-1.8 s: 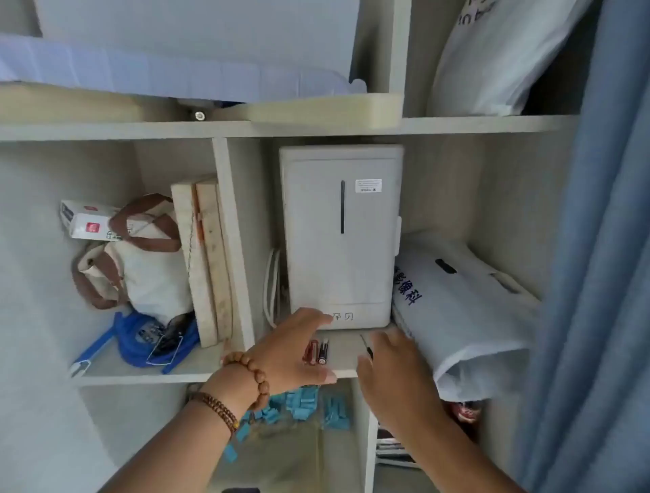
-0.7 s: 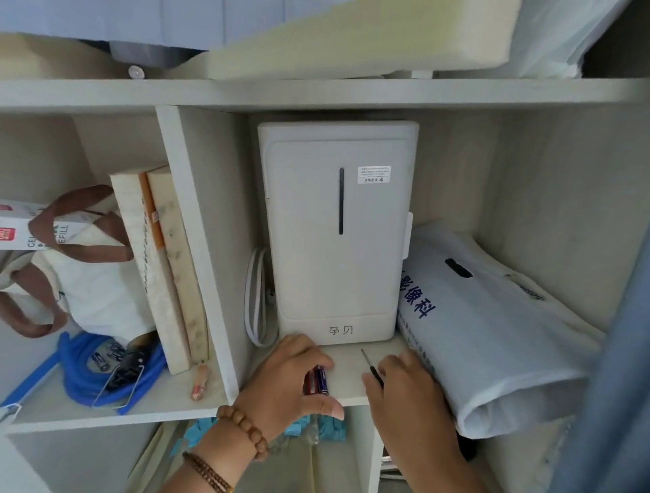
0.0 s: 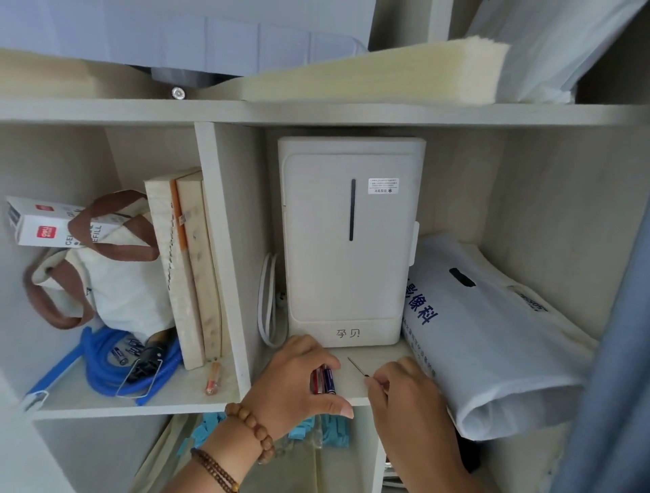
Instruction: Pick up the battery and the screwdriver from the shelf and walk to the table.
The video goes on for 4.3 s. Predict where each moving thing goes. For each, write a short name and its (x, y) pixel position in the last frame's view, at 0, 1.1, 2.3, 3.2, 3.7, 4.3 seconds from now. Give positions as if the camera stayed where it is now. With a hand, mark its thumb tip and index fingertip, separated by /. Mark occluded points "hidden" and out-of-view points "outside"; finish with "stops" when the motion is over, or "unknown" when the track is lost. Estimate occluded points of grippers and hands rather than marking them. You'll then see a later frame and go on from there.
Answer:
bunch of red and blue batteries: (322, 381) outside hidden hidden hidden hidden
small black-handled screwdriver: (368, 376) outside hidden hidden hidden hidden
left hand: (357, 414)/(343, 367) outside unknown
right hand: (365, 392)/(376, 400) outside unknown

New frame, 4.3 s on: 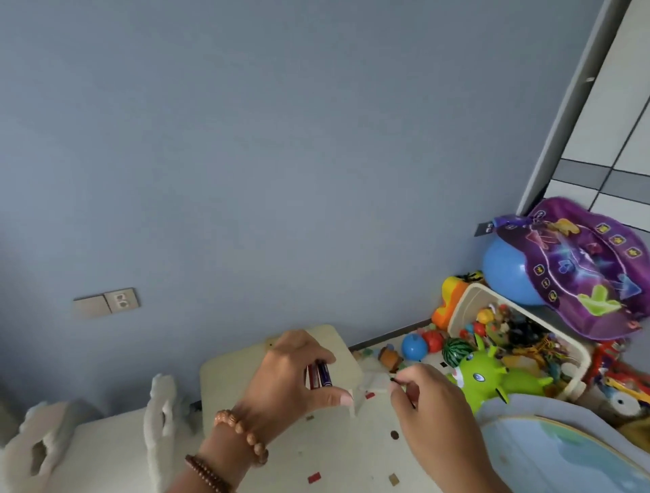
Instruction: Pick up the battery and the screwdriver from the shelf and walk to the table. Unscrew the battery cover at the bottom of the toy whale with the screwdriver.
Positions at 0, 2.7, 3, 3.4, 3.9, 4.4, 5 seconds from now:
bunch of red and blue batteries: (318, 375) hidden hidden (280, 380) (276, 384) stops
small black-handled screwdriver: (394, 380) hidden hidden (306, 369) stops

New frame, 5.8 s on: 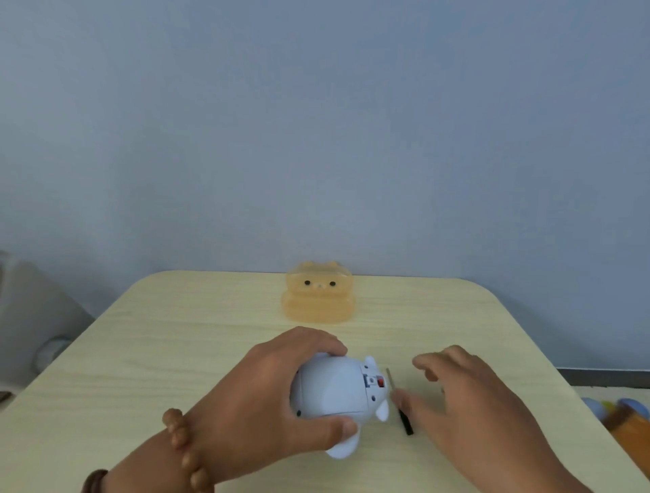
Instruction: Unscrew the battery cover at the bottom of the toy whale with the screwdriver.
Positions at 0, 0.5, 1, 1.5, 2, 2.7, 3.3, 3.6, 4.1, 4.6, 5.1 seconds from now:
small black-handled screwdriver: (401, 409) (445, 363) (431, 390) (412, 392) (423, 380) (405, 400) (411, 399) (417, 384) (423, 390) stops
pale blue toy whale: (337, 393) (353, 402) (367, 410) stops
pale blue battery cover: (335, 386) (350, 395) (364, 405) stops
left hand: (356, 435)/(351, 352) (372, 438)/(368, 364) (383, 449)/(383, 369) (385, 455)/(385, 370) (387, 459)/(388, 371) (382, 456)/(384, 372) (378, 455)/(383, 372) (382, 455)/(380, 368) stops
right hand: (392, 380)/(405, 358) (443, 370)/(447, 377) (446, 381)/(434, 389) (473, 434)/(455, 413) (426, 374)/(422, 363) (390, 375)/(423, 378) (398, 373)/(446, 394) (406, 382)/(417, 389) (411, 391)/(416, 383) (409, 388)/(416, 385) (404, 392)/(407, 383)

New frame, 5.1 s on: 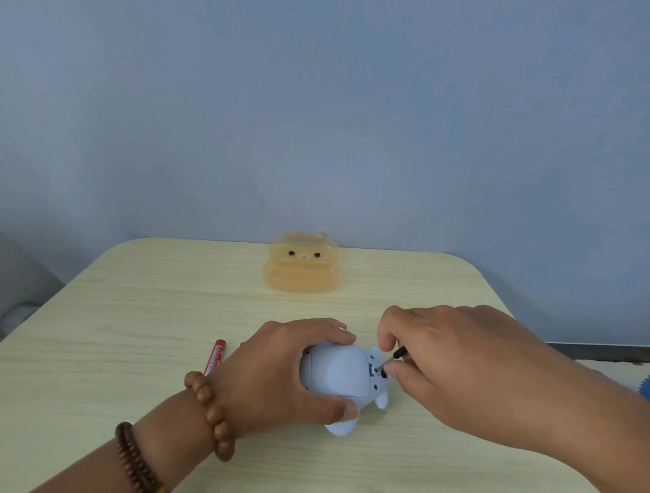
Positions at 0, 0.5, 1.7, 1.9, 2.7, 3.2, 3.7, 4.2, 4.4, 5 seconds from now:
small black-handled screwdriver: (398, 354) (418, 353) hidden hidden hidden hidden hidden hidden hidden hidden
pale blue toy whale: (343, 377) (342, 378) (341, 377) (340, 377) (376, 368) (374, 366) (367, 383) (344, 374) stops
pale blue battery cover: (340, 371) (340, 373) (337, 372) (338, 371) hidden hidden (350, 367) (185, 323) (198, 336) (197, 349)
left hand: (358, 415)/(358, 332) (357, 413)/(358, 334) (357, 412)/(358, 332) (356, 411)/(359, 332) (395, 361)/(372, 345) (388, 356)/(370, 336) (389, 392)/(379, 329) (217, 300)/(169, 310) (229, 315)/(180, 324) (207, 301)/(176, 301)
right hand: (382, 356)/(386, 348) (381, 347)/(406, 352) (423, 348)/(443, 346) (357, 452)/(359, 330) (365, 405)/(357, 369) (363, 413)/(365, 378) (360, 419)/(370, 375) (347, 439)/(356, 364) (348, 437)/(358, 368) (347, 430)/(362, 371)

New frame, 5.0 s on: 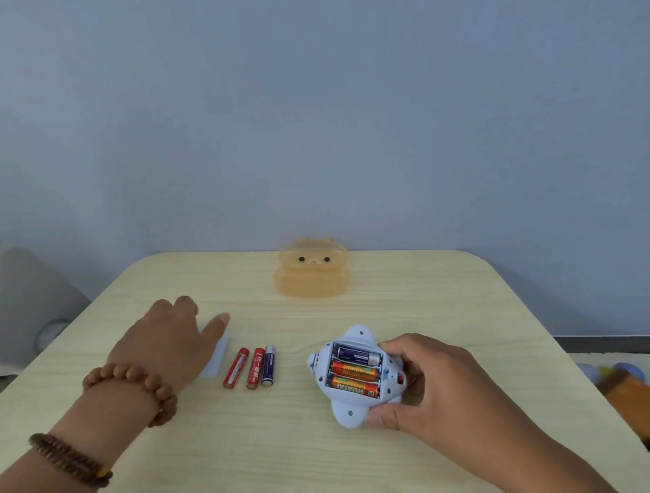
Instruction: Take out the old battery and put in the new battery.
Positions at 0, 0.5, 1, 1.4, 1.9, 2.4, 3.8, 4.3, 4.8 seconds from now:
pale blue toy whale: (356, 374) (372, 388) (356, 374) (355, 369) (356, 384) (352, 381) (367, 379) (355, 376) (351, 371)
orange bear-shaped tray: (313, 269) (313, 269) (313, 269) (316, 269) (322, 306) (323, 310) (318, 306) stops
dark blue battery: (357, 356) (358, 354) (359, 353) (357, 349) (357, 362) (354, 361) (358, 356) (325, 316) (298, 284)
left hand: (222, 309)/(193, 311) (391, 350)/(405, 322) (330, 280)/(325, 248) (307, 298)/(300, 291) (318, 340)/(303, 329) (316, 350)/(298, 325) (375, 367)/(380, 355) (361, 316)/(365, 304) (305, 295)/(303, 275)
right hand: (361, 429)/(374, 371) (367, 425)/(371, 366) (363, 426)/(366, 355) (365, 416)/(361, 349) (368, 436)/(360, 367) (362, 430)/(355, 363) (359, 430)/(363, 367) (357, 430)/(362, 362) (356, 429)/(361, 362)

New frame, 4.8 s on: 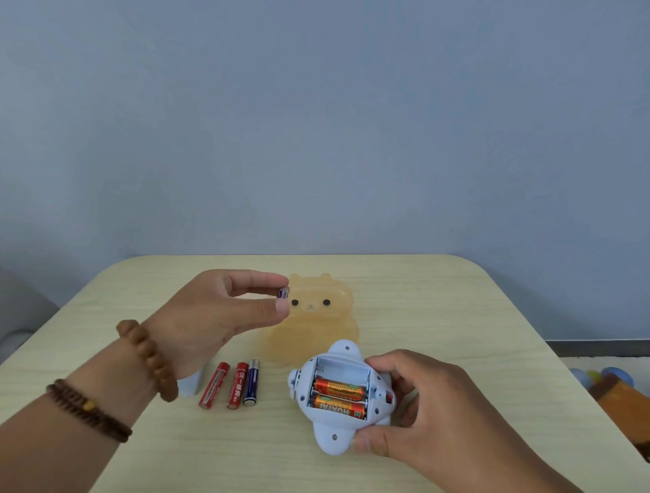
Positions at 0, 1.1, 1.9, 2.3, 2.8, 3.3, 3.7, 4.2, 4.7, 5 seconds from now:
pale blue toy whale: (341, 391) (340, 392) (334, 402) (333, 404) (342, 405) (344, 409) (343, 410) (343, 406) (337, 399) (334, 399)
dark blue battery: (283, 295) (268, 333) stops
orange and red battery: (340, 389) (338, 389) (345, 398) (343, 400) (340, 403) (381, 347) (358, 314) (286, 320) (288, 330) (288, 330)
left hand: (292, 307)/(289, 284) (289, 377)/(298, 299) (333, 463)/(342, 368) (333, 460)/(343, 369) (334, 456)/(343, 363) (330, 463)/(338, 363) (327, 461)/(335, 362) (330, 457)/(335, 358) (324, 451)/(331, 356) (321, 447)/(331, 352)
right hand: (347, 459)/(352, 380) (346, 453)/(352, 383) (314, 386)/(307, 347) (313, 388)/(313, 361) (318, 421)/(323, 380) (371, 310)/(362, 295) (348, 343)/(351, 290) (281, 338)/(278, 303) (284, 311)/(291, 288) (350, 477)/(335, 366)

